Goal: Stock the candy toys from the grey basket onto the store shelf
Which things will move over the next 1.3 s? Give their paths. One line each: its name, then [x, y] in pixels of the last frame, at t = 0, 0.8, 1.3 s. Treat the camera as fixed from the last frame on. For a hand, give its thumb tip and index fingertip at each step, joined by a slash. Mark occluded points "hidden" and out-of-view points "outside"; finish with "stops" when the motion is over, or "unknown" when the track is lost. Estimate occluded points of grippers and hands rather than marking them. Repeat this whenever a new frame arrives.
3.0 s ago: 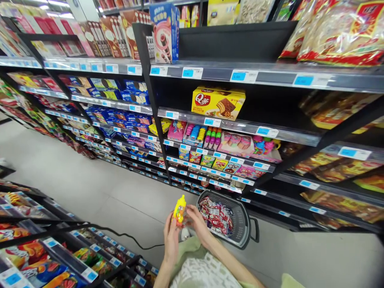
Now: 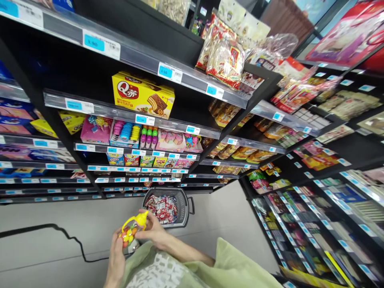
yellow baby-bottle candy toy: [133, 230] [183, 172] [200, 144]
right hand: [135, 243]/[138, 213] [175, 179]/[178, 172] [200, 145]/[203, 140]

